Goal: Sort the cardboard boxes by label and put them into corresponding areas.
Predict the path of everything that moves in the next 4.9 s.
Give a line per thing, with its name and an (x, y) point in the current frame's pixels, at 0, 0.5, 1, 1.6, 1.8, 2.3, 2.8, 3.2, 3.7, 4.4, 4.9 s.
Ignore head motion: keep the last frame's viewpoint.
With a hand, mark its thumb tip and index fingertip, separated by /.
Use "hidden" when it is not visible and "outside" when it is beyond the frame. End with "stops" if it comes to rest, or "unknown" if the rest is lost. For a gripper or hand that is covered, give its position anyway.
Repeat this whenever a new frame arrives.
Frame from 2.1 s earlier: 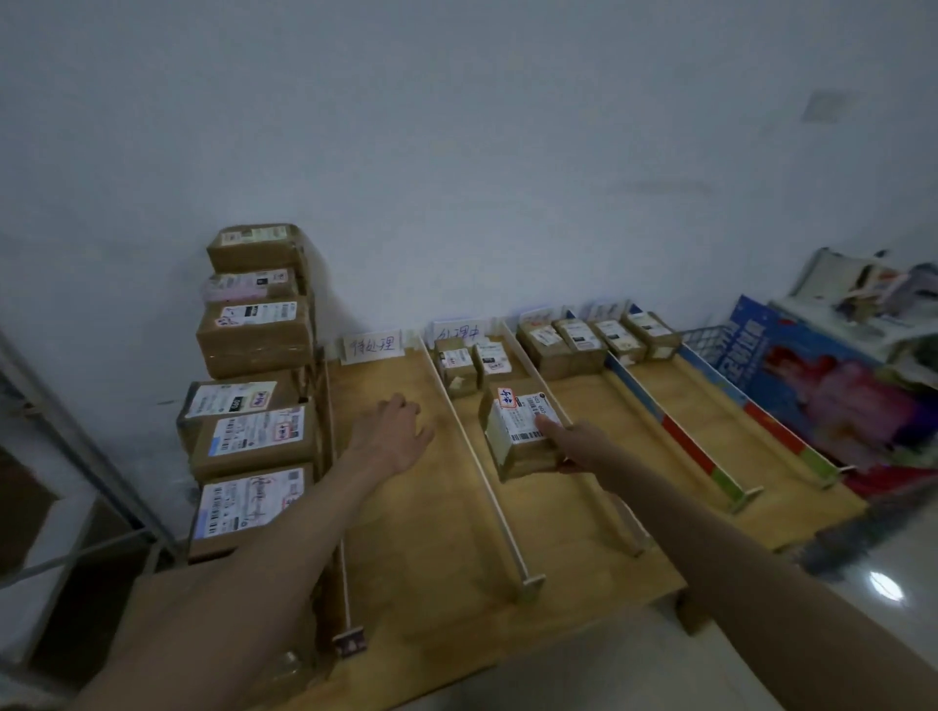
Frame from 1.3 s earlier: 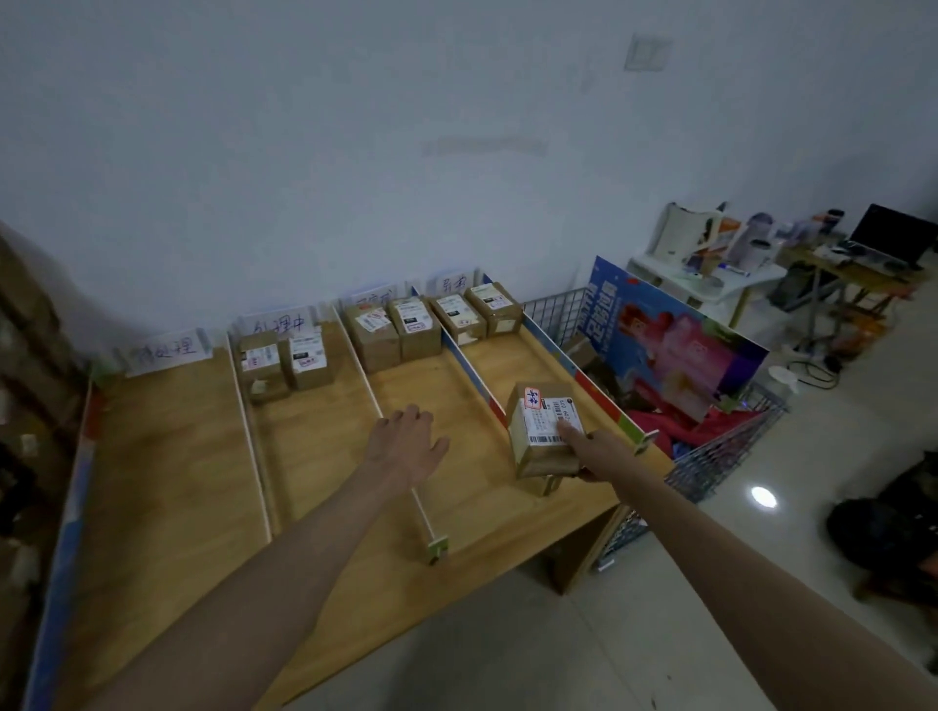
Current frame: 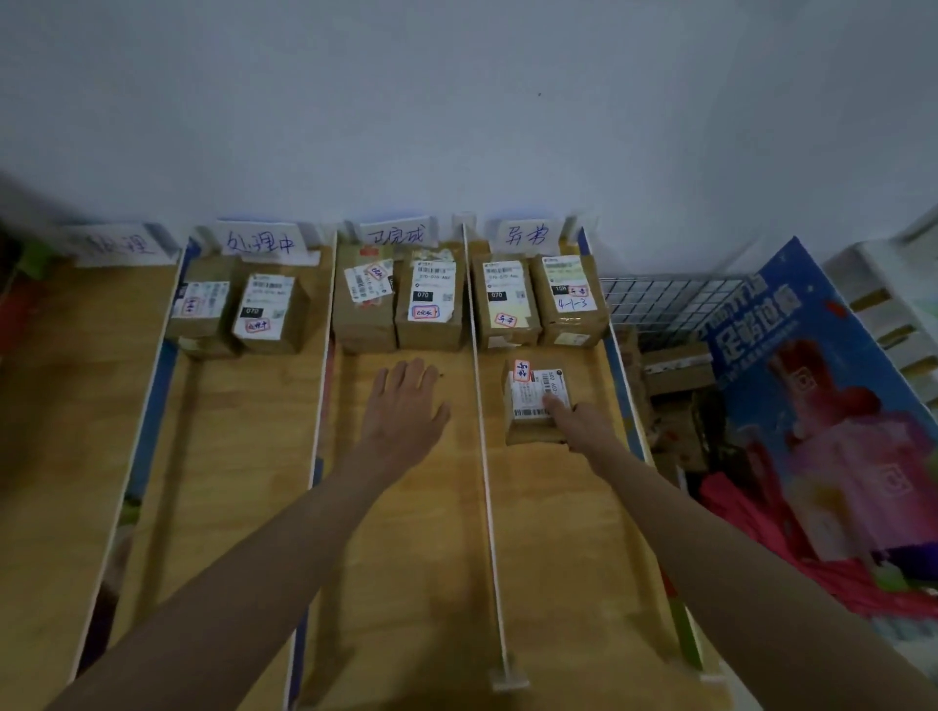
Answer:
small cardboard box with red-marked sticker: (536, 402) (516, 381) stops
left hand: (446, 401)/(431, 368) (449, 394)/(431, 366) (394, 447)/(373, 417) outside outside outside outside outside outside outside outside
right hand: (544, 390)/(550, 422) (529, 373)/(540, 396) (478, 423)/(470, 384) (44, 696)/(65, 612) outside outside outside outside outside outside outside

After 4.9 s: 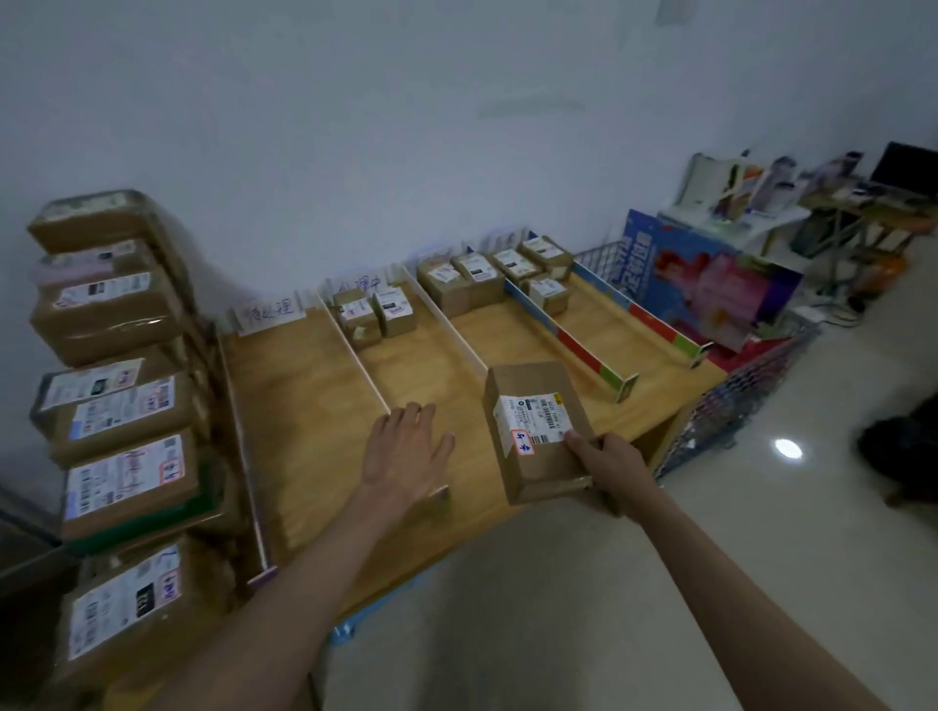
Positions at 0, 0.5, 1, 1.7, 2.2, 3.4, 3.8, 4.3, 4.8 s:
large cardboard box with yellow-cornered label: (539, 431) (652, 385) (657, 310) (609, 281) (584, 287) stops
left hand: (448, 430)/(431, 408) (588, 384)/(559, 382) (603, 310)/(583, 318) (587, 283)/(566, 293) (583, 286)/(563, 299) (541, 287)/(517, 288) (484, 349)/(450, 351) (377, 431)/(336, 441) (181, 443)/(131, 454)
right hand: (568, 428)/(583, 447) (683, 380)/(692, 399) (679, 303)/(689, 320) (625, 270)/(632, 280) (601, 268)/(604, 294) (571, 259)/(559, 251) (521, 300)/(503, 294) (417, 366)/(401, 352) (264, 380)/(258, 362)

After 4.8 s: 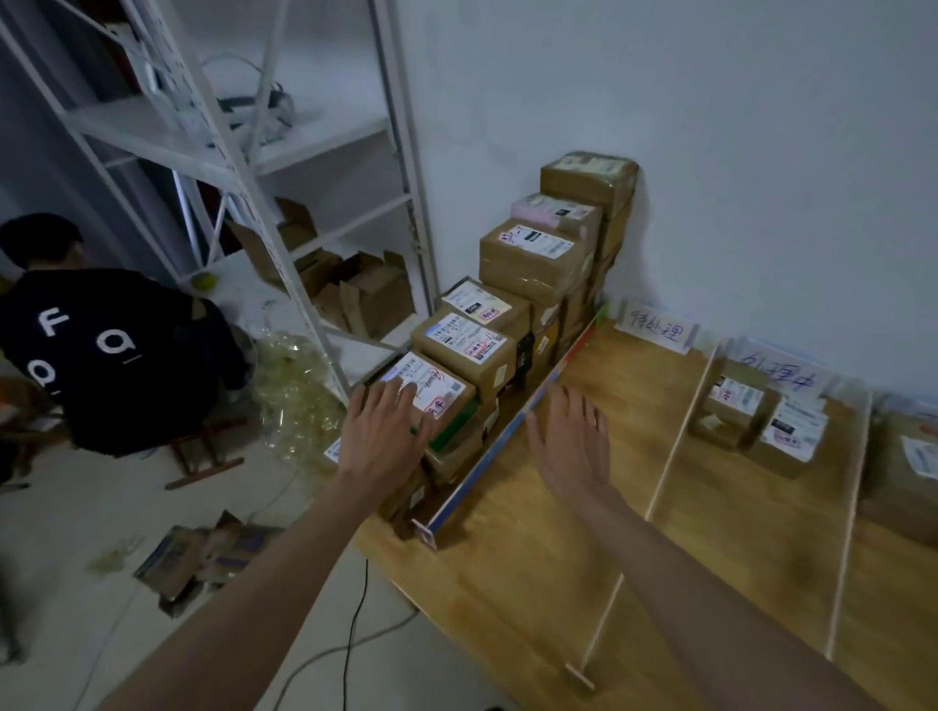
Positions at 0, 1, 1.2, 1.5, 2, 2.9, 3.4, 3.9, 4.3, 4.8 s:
oblong cardboard box with blue-cornered label: (466, 349) (462, 341) (459, 330) (469, 306) (539, 355) (731, 507) (710, 487) (707, 460) stops
left hand: (430, 409)/(411, 384) (440, 321)/(428, 331) (435, 308)/(429, 313) (445, 263)/(446, 271) (532, 281)/(538, 294) (640, 442)/(631, 424) (641, 454)/(630, 431) (630, 455)/(619, 434) (629, 415)/(617, 395) (531, 354)/(518, 339)
right hand: (532, 412)/(548, 390) (488, 337)/(497, 356) (485, 323)/(498, 333) (500, 296)/(508, 314) (557, 365)/(561, 391) (742, 521)/(743, 553) (722, 499)/(726, 529) (720, 469)/(716, 500) (743, 442)/(759, 439) (647, 390)/(669, 369)

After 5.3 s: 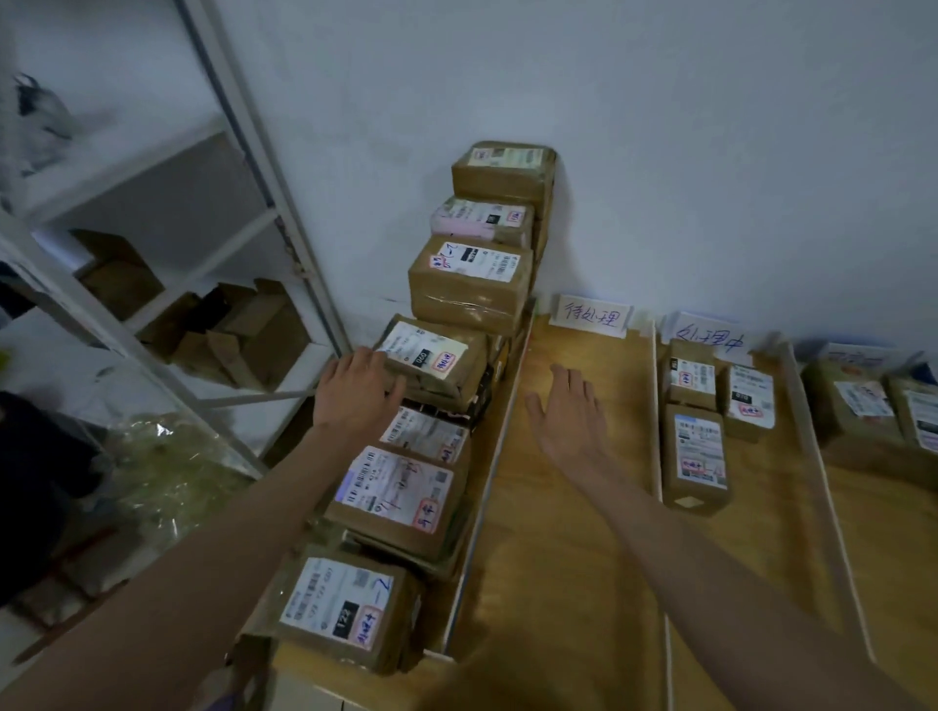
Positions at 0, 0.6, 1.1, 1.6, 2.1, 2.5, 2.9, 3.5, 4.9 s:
cardboard box with 060 label: (432, 361) (431, 360) (419, 364) (443, 370) (535, 404) (615, 415) (641, 432) (622, 371) (620, 350)
left hand: (399, 375)/(381, 361) (389, 345)/(375, 351) (385, 352)/(365, 347) (409, 345)/(394, 335) (510, 369)/(499, 343) (595, 414)/(576, 433) (634, 448)/(617, 450) (620, 378)/(602, 387) (623, 386)/(615, 362)
right hand: (532, 387)/(553, 368) (456, 357)/(469, 369) (430, 373)/(471, 344) (476, 376)/(502, 367) (574, 418)/(578, 429) (640, 440)/(644, 461) (669, 448)/(672, 473) (707, 403)/(721, 387) (724, 410)/(738, 393)

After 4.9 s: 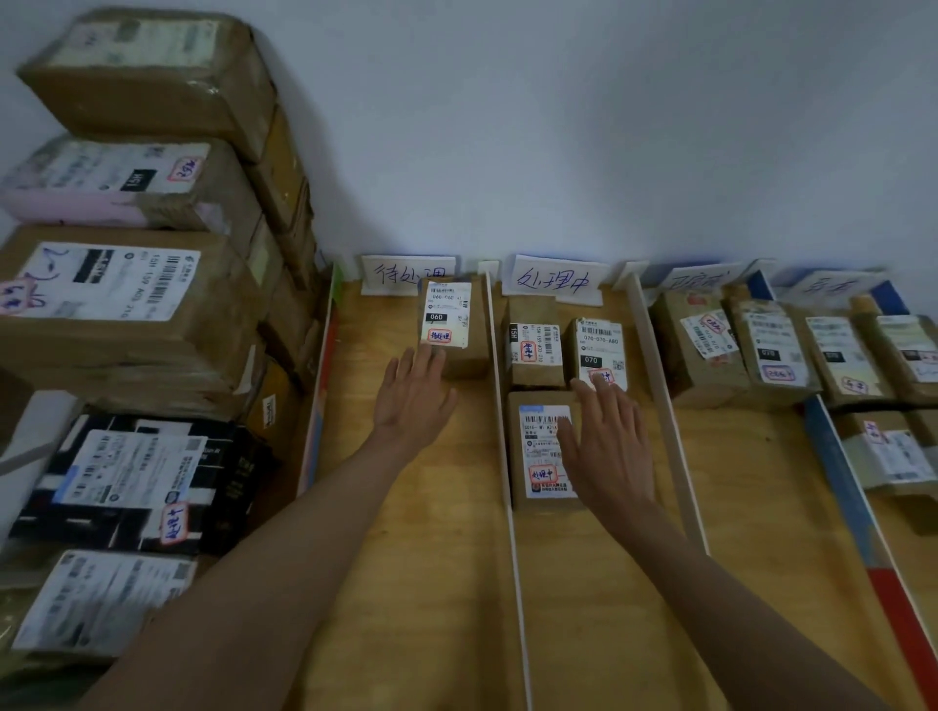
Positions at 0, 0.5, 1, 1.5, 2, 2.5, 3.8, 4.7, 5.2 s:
taped cardboard box marked 2-2: (125, 305) (125, 305) (125, 305) (125, 305) (115, 306) (66, 392) (471, 558) outside outside
left hand: (451, 388)/(437, 353) (386, 524)/(357, 461) (28, 672)/outside outside outside/(3, 316) outside (422, 587)/(418, 563) outside outside
right hand: (567, 415)/(581, 383) (547, 514)/(566, 457) (373, 580)/(402, 494) (150, 361)/(216, 314) (158, 296)/(224, 304) (94, 320)/(138, 298) (643, 671)/(685, 593) outside outside

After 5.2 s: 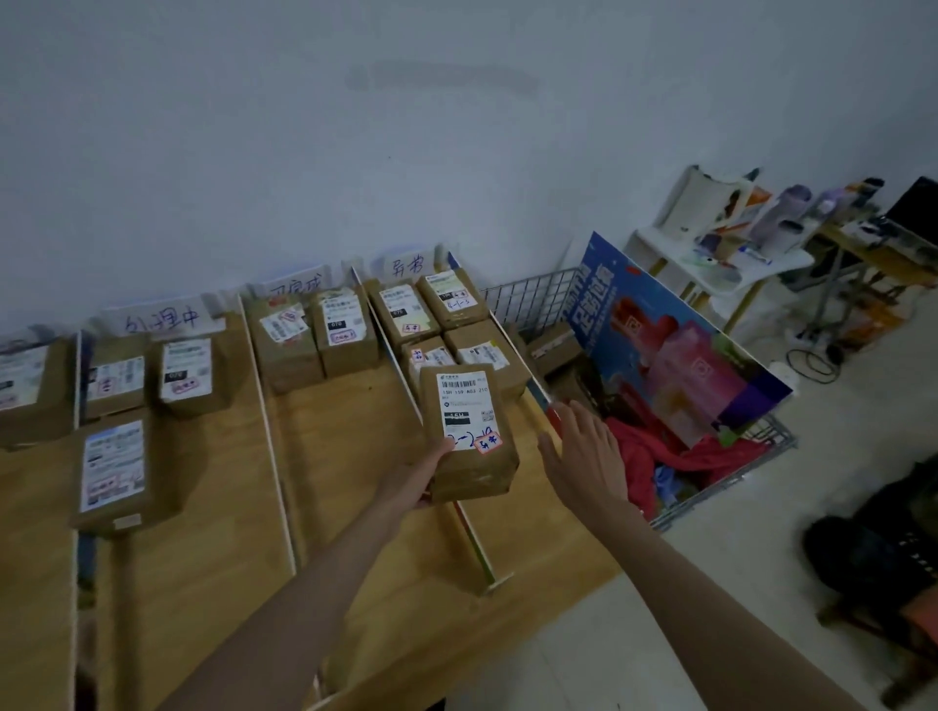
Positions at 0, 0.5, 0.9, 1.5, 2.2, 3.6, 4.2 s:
taped cardboard box marked 2-2: (467, 430) (480, 414) (490, 410) (484, 414) (494, 418) hidden hidden
left hand: (453, 441)/(447, 464) (470, 426)/(464, 460) (484, 424)/(472, 462) (475, 429)/(460, 469) (433, 418)/(407, 413) outside outside
right hand: (545, 432)/(558, 404) (560, 394)/(560, 373) (564, 381)/(560, 364) (557, 382)/(552, 366) (523, 378)/(516, 360) outside outside

